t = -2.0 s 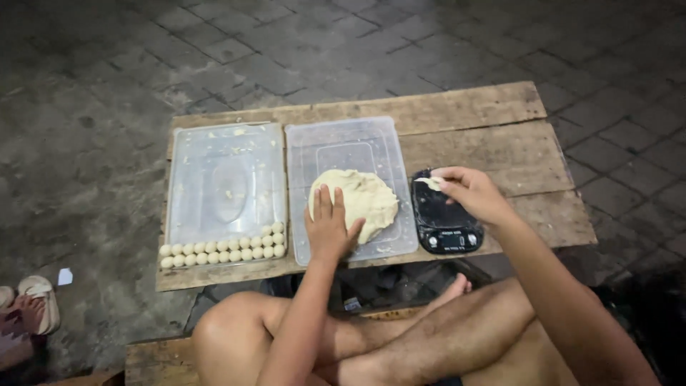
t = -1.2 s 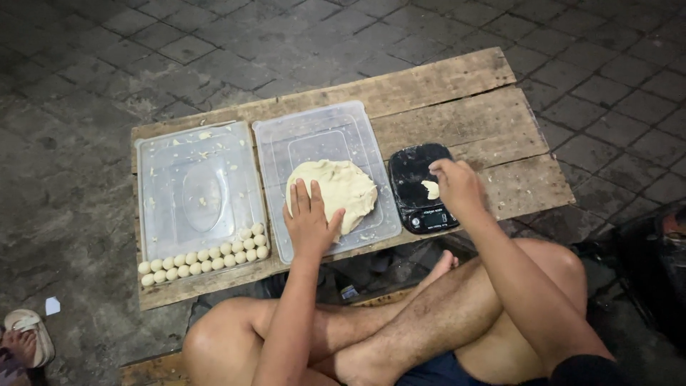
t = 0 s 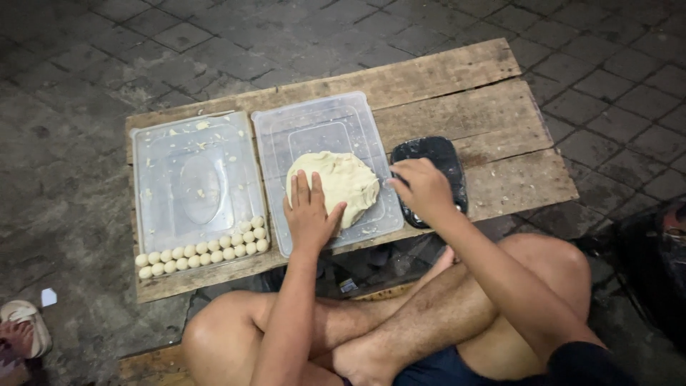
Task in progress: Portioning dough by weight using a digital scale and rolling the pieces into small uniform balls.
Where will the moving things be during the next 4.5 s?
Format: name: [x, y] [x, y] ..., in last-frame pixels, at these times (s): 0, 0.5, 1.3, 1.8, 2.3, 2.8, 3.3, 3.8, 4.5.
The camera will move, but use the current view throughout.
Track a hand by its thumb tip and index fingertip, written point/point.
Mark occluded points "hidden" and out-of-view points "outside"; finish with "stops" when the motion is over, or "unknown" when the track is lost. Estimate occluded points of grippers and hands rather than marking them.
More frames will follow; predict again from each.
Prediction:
left hand: [347, 205]/[317, 175] [346, 205]/[316, 174] [346, 204]/[315, 174] [342, 203]/[315, 174] [334, 190]/[306, 168] [343, 169]/[345, 173] [352, 210]/[351, 194] [314, 192]/[313, 179] [321, 189]/[319, 178]
right hand: [394, 181]/[390, 170] [340, 156]/[337, 150] [350, 147]/[351, 145] [335, 156]/[332, 155] [343, 159]/[346, 157] [376, 172]/[376, 176] [521, 176]/[522, 168] [611, 327]/[628, 348] [584, 201]/[580, 191]

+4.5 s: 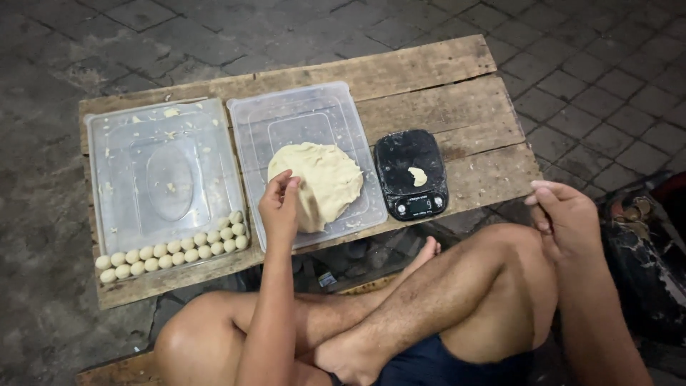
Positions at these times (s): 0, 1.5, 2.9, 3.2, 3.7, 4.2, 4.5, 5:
small dough portion: [418, 176] [418, 176] [418, 176] [418, 176] [418, 176] [418, 176] [411, 176] [414, 157]
left hand: [294, 184]/[292, 173] [301, 185]/[300, 178] stops
right hand: [542, 194]/[539, 185] [308, 159]/[315, 161] [439, 165]/[431, 156] [429, 175]/[425, 164] [426, 176]/[429, 167] [419, 178]/[415, 172] [426, 175]/[414, 173] [413, 165]/[416, 155]

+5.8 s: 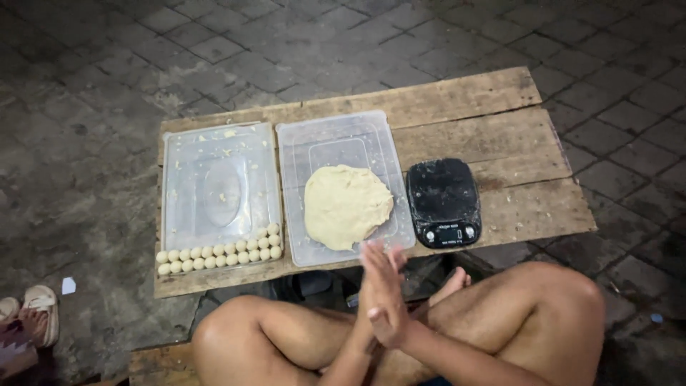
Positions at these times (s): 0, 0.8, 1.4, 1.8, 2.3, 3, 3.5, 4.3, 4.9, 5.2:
small dough portion: hidden hidden hidden hidden [327, 268] hidden hidden [245, 226] stops
left hand: [375, 296]/[378, 242] [366, 340]/[356, 280] [328, 263]/[368, 232] [351, 268]/[376, 245] [310, 249]/[323, 256] [242, 213]/[246, 213] [249, 225]/[255, 215] [346, 227]/[341, 199] [370, 218]/[363, 187] [370, 219]/[362, 188]
right hand: [377, 281]/[376, 243] [375, 300]/[372, 249] [377, 287]/[383, 233] [349, 359]/[333, 303] [367, 244]/[376, 248] [353, 259]/[351, 267] [350, 262]/[346, 265] [373, 193]/[381, 173] [391, 180]/[393, 174] [377, 182]/[390, 162]

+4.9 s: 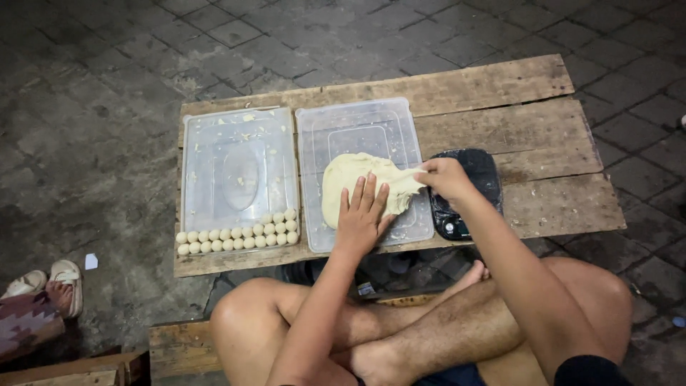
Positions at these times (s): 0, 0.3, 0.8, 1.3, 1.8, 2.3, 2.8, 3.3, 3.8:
small dough portion: [416, 177] [411, 174] [443, 163] [467, 188] stops
right hand: [417, 177]/[419, 171] [403, 178]/[417, 158] [446, 161]/[447, 152] [476, 189]/[468, 169] [490, 176]/[498, 162] [485, 174]/[485, 162] [413, 190]/[413, 183] [498, 162]/[485, 159] [475, 191]/[475, 192]

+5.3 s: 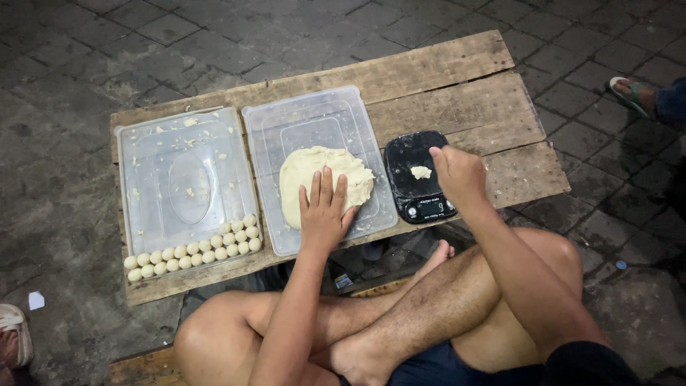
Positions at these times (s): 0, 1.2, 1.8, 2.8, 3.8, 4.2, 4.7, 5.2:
right hand: [434, 152]/[446, 170] [456, 141]/[447, 139] [429, 176]/[431, 175] [448, 153]/[442, 148] [377, 177]/[375, 175] [443, 171]/[451, 165] [431, 172]/[429, 172] [455, 154]/[457, 152]

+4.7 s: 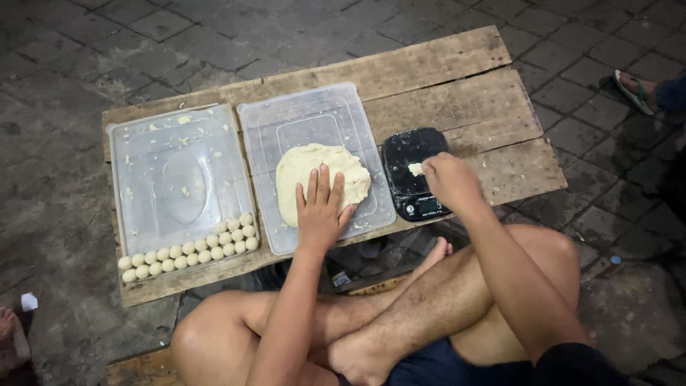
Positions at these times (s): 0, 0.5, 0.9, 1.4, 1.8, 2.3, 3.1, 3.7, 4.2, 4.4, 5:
small dough portion: [416, 168] [416, 168] [416, 168] [416, 168] [416, 168] [416, 168] [416, 168] [416, 169] [419, 166] [379, 203] hidden
left hand: [355, 206]/[341, 173] [355, 206]/[342, 174] [355, 206]/[343, 174] [355, 206]/[342, 173] [355, 207]/[342, 174] [355, 206]/[342, 174] [355, 207]/[342, 174] [353, 206]/[339, 172] [349, 206]/[335, 182] [335, 211]/[341, 199] [344, 320]/[326, 262]
right hand: [427, 170]/[425, 169] [451, 151]/[453, 150] [455, 145]/[448, 157] [407, 170]/[407, 163] [367, 182]/[368, 182] [434, 150]/[423, 148] [441, 150]/[440, 153] [421, 180]/[413, 161] [421, 168]/[420, 160] [386, 211]/[382, 194] [345, 293]/[335, 247]

